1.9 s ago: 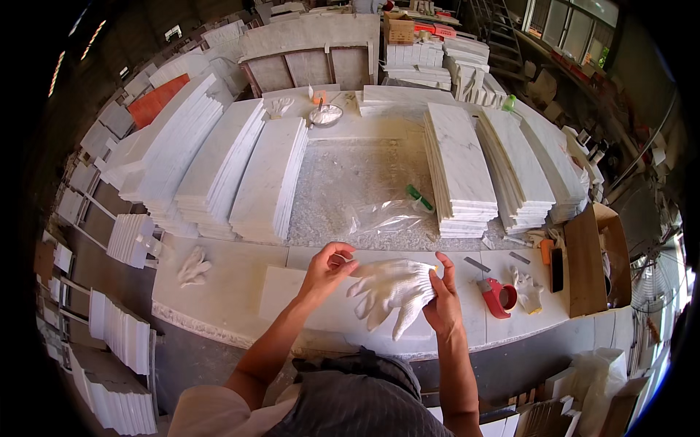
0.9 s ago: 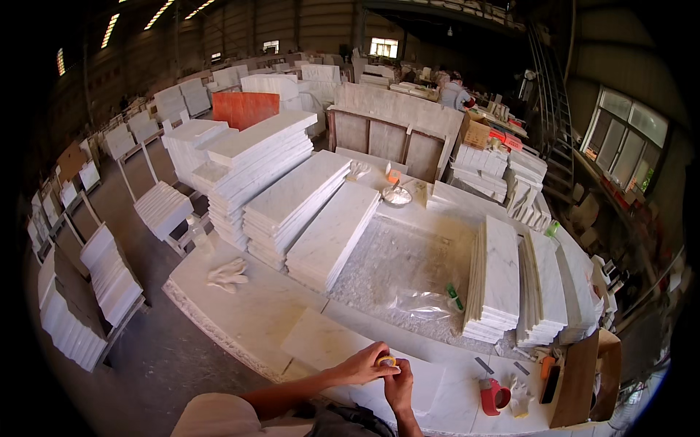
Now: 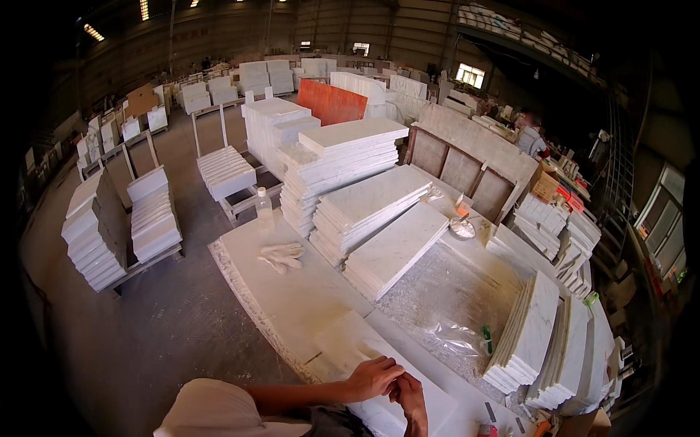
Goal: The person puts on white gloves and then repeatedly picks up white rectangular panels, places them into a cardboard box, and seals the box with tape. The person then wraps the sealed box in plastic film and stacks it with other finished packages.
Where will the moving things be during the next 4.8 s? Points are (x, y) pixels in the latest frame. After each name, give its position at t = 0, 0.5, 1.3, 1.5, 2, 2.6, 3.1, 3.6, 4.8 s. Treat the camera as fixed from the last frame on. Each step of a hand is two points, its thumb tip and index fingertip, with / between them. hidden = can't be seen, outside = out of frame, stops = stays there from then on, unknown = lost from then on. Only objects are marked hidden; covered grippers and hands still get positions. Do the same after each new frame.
white knit glove: (383, 366) (414, 345) (417, 357) (404, 364) (385, 384) (411, 383) (408, 373) (419, 379) (449, 434)
left hand: (392, 380)/(401, 370) (416, 385)/(421, 381) (418, 389)/(420, 385) (418, 387)/(420, 384) (409, 409)/(408, 408) (409, 419)/(408, 417) (415, 400)/(418, 389) (421, 423)/(420, 419) outside
right hand: (400, 373)/(387, 380) (432, 371)/(421, 370) (411, 354)/(403, 351) (408, 353)/(401, 350) (407, 357)/(402, 353) (426, 361)/(423, 354) (424, 377)/(421, 370) (431, 374)/(431, 365) (469, 421)/(469, 409)

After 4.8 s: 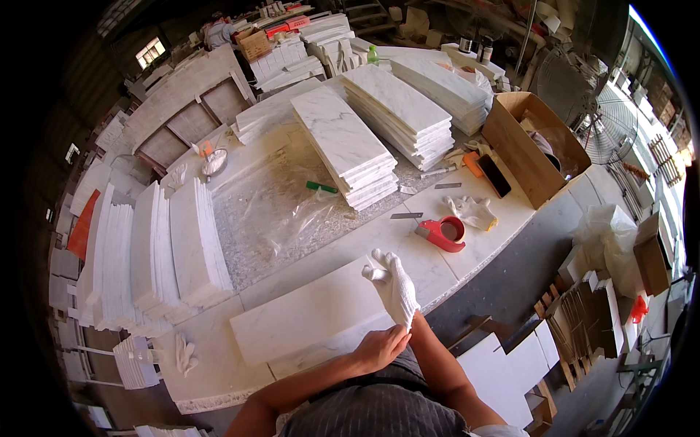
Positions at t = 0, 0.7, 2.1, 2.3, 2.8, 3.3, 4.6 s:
white knit glove with yellow cuff: (471, 211) (471, 211) (370, 262) (352, 275) (339, 312) (367, 267) (308, 286)
left hand: (409, 339)/(402, 336) (419, 340)/(416, 336) (333, 259)/(335, 261) (315, 272)/(318, 271) (316, 303)/(320, 294) (277, 314)/(280, 312) (319, 298)/(305, 291)
right hand: (392, 260)/(381, 251) (487, 219)/(501, 217) (409, 242)/(407, 237) (392, 254)/(390, 249) (359, 301)/(349, 289) (385, 263)/(376, 253) (320, 297)/(316, 289)

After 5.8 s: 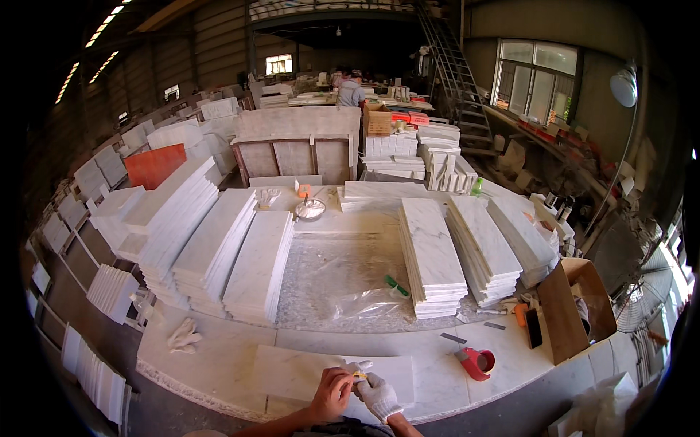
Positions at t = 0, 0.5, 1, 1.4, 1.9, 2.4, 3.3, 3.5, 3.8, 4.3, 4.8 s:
white knit glove with yellow cuff: (358, 374) (364, 375) (402, 353) (413, 349) (415, 365) (462, 391) (450, 389) (438, 380) (415, 373) (394, 359) (381, 364)
left hand: (353, 384)/(352, 379) (359, 393)/(368, 384) (396, 357)/(401, 350) (410, 349)/(413, 342) (422, 350)/(434, 355) (479, 366)/(484, 391) (447, 409)/(460, 395) (436, 398)/(446, 383) (418, 391)/(420, 383) (408, 377)/(407, 368) (398, 364)/(405, 350)
right hand: (357, 381)/(359, 383) (373, 380)/(374, 382) (387, 380)/(387, 380) (390, 371)/(394, 376) (381, 378)/(385, 382) (424, 388)/(423, 390) (442, 398)/(448, 397) (428, 397)/(430, 396) (417, 391)/(418, 388) (390, 376)/(393, 379) (372, 376)/(368, 371)

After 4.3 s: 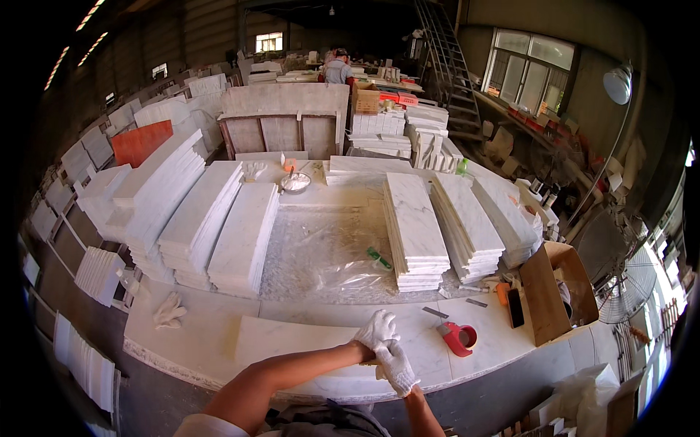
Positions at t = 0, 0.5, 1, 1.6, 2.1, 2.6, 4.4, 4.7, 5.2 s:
small stack of white marble panels: (312, 350) (312, 350) (312, 350) (342, 348) (387, 395) stops
left hand: (392, 349)/(391, 340) (382, 335)/(389, 322) (310, 328)/(306, 328) (250, 335)/(241, 314) (340, 359)/(353, 350) outside/(395, 423) outside outside outside
right hand: (374, 346)/(377, 350) (356, 346)/(353, 340) (381, 352)/(392, 336) (383, 361)/(393, 362) (385, 417)/(398, 420) outside outside outside outside

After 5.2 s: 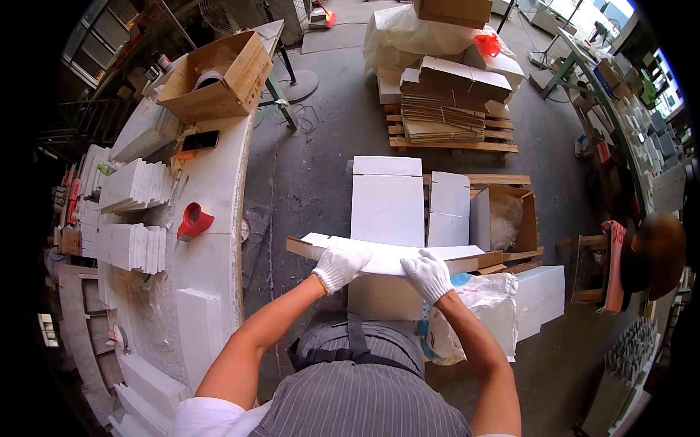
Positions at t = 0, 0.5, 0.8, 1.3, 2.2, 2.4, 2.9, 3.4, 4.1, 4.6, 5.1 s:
white cardboard box blank: (385, 265) (370, 273) (374, 273) (385, 283) (404, 267) (407, 275) (400, 270) (397, 273) (394, 274) (338, 277) (240, 331)
left hand: (364, 267)/(364, 256) (329, 263)/(332, 243) (330, 267)/(326, 257) (320, 267)/(331, 265) (347, 253)/(366, 240) (351, 259)/(374, 254) (363, 265)/(384, 253) (375, 261)/(388, 259) (380, 268)/(387, 256) (298, 296)/(291, 264) (198, 366)/(191, 357)
right hand: (410, 267)/(409, 264) (394, 275)/(395, 260) (395, 274)/(396, 256) (437, 301)/(450, 273) (454, 274)/(450, 256) (459, 273)/(448, 263) (452, 276)/(440, 268) (443, 283)/(435, 271) (429, 284)/(431, 266) (398, 287)/(401, 277) (285, 328)/(256, 299)

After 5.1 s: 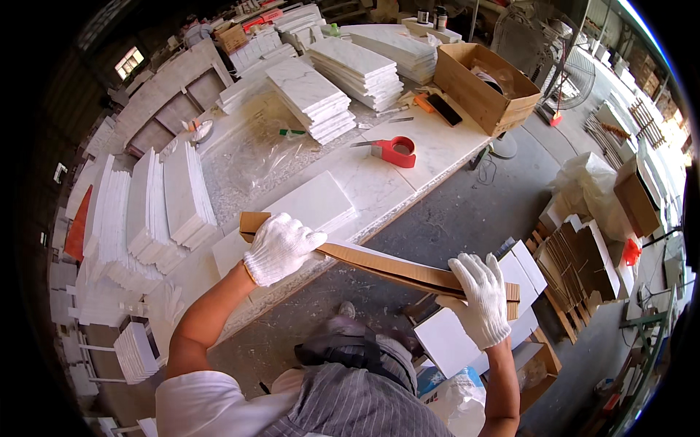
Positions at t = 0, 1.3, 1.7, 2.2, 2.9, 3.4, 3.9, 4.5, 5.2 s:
white cardboard box blank: (377, 265) (224, 207) (223, 211) (224, 210) (225, 215) (220, 216) stops
small stack of white marble panels: (293, 219) (293, 219) (277, 237) (278, 240) (276, 240) (276, 241) (272, 240) (279, 238) (288, 244)
left hand: (310, 249)/(319, 238) (178, 238)/(160, 221) (176, 235)/(174, 222) (174, 236)/(173, 219) (179, 243)/(172, 223) (170, 238)/(170, 225) (217, 256)/(210, 255) (231, 240)/(232, 252) (240, 258)/(240, 271)
right hand: (442, 302)/(455, 266) (345, 186)/(354, 173) (334, 185)/(341, 179) (337, 185)/(345, 179) (336, 183)/(344, 178) (337, 183)/(345, 179) (339, 184)/(346, 180) (341, 190)/(352, 197) (334, 183)/(346, 190)

